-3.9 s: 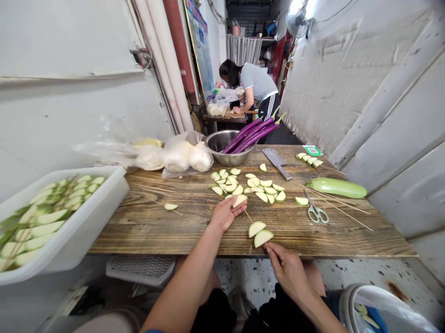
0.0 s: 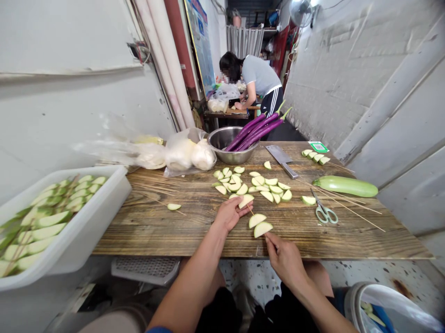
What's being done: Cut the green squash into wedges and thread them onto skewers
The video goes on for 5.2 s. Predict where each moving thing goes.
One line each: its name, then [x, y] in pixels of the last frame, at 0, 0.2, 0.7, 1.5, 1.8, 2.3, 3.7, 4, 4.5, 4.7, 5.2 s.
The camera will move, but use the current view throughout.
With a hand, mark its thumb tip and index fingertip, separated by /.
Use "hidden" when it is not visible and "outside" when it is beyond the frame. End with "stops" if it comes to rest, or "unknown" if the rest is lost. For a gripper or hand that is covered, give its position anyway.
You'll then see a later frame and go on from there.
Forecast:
bamboo skewer with squash wedges: [260, 225] [259, 224] [256, 219] [254, 211] [279, 204] [279, 206] [258, 219] stops
green squash wedge: [245, 201] [245, 201] [247, 201] [247, 199] [276, 191] [275, 192] [249, 207] stops
left hand: [242, 197]/[245, 197] [243, 197]/[245, 197] [245, 199]/[247, 198] [239, 195]/[243, 194] [232, 193]/[231, 188] [248, 192]/[252, 191] [233, 186]/[235, 184] [235, 188]/[236, 186] stops
right hand: [268, 239]/[260, 235] [267, 239]/[260, 233] [265, 234]/[257, 229] [264, 225]/[257, 220] [284, 220]/[279, 213] [284, 222]/[277, 215] [269, 237]/[261, 229] stops

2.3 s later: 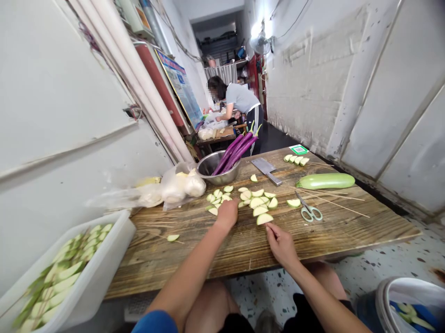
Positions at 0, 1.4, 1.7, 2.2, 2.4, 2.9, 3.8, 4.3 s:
bamboo skewer with squash wedges: [262, 215] [246, 232] stops
green squash wedge: [257, 203] [237, 222] stops
left hand: [236, 208]/[239, 206] [221, 206]/[224, 203] [223, 207]/[225, 205] stops
right hand: [269, 229]/[263, 224] [257, 247]/[250, 241] stops

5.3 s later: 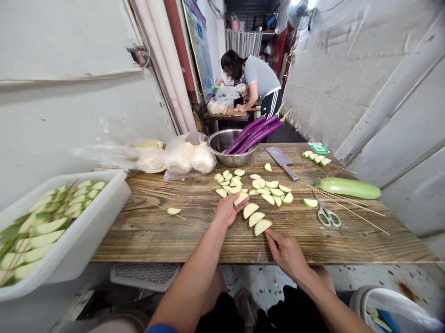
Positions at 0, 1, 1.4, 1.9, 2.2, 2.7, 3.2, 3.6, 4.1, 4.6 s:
bamboo skewer with squash wedges: [259, 222] [258, 220] [257, 219] [256, 219] [256, 218] [256, 218] [255, 214] [262, 209] [267, 203] [247, 209]
green squash wedge: [250, 210] [249, 208] [249, 207] [248, 206] [248, 206] [249, 205] [248, 202] [256, 201] [262, 194] [243, 198]
green squash wedge: [241, 198] [242, 199] [242, 199] [242, 199] [242, 199] [243, 198] [242, 195] [250, 190] [258, 185] [239, 188]
left hand: [240, 193]/[241, 193] [240, 194]/[242, 193] [241, 194]/[242, 192] [241, 194]/[242, 192] [241, 194]/[242, 192] [242, 194]/[243, 192] [239, 191]/[243, 192] [238, 189]/[244, 190] [240, 192]/[246, 193] [248, 234]/[252, 229]
right hand: [269, 237]/[260, 232] [267, 234]/[259, 229] [266, 234]/[258, 228] [265, 233]/[257, 226] [265, 233]/[257, 227] [264, 233]/[257, 226] [263, 230]/[256, 225] [276, 228]/[270, 233] [276, 223]/[269, 225] [256, 231]/[251, 233]

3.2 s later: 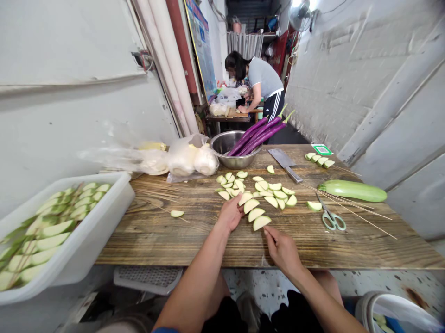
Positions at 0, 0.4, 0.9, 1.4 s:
bamboo skewer with squash wedges: [258, 217] [266, 213] [270, 206] [251, 213]
green squash wedge: [251, 205] [259, 204] [266, 197] [247, 202]
green squash wedge: [245, 198] [254, 193] [262, 188] [243, 191]
left hand: [242, 194]/[246, 195] [241, 192]/[247, 193] [243, 195]/[249, 196] [252, 238]/[256, 233]
right hand: [266, 233]/[260, 228] [281, 232]/[275, 238] [281, 227]/[273, 228] [260, 235]/[255, 238]

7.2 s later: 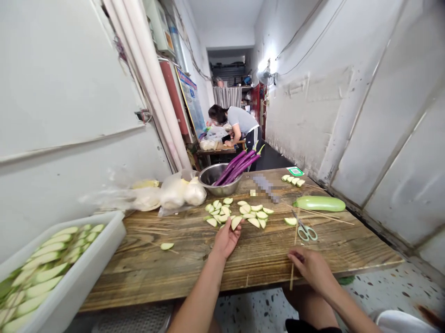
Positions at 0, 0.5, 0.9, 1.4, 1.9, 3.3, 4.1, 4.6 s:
thin bamboo skewer: [294, 252] [288, 251] [282, 248] [281, 250] [262, 263] [264, 266] [266, 268] [261, 267]
right hand: [291, 253]/[288, 256] [295, 255]/[293, 260] [279, 245]/[280, 251] [276, 245]/[270, 239] [254, 254]/[249, 247] [255, 253]/[249, 248] [254, 250]/[247, 247] [248, 246]/[243, 245]

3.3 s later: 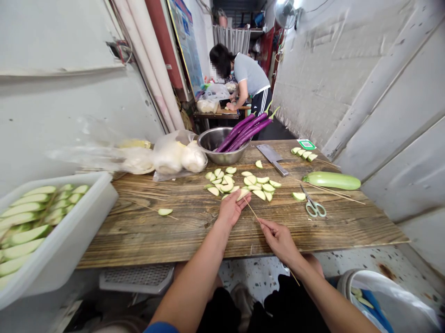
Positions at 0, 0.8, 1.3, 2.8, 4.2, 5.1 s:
thin bamboo skewer: [271, 239] [272, 241] [268, 240] [266, 247] [262, 233] [257, 223]
left hand: [241, 191]/[242, 190] [244, 193]/[244, 193] [244, 193]/[244, 194] [246, 195]/[248, 195] [246, 193]/[247, 194] [248, 193]/[251, 194]
right hand: [262, 226]/[255, 220] [261, 224]/[253, 219] [255, 219]/[248, 217] [250, 207]/[242, 209] [251, 209]/[248, 215] [249, 204]/[246, 210]

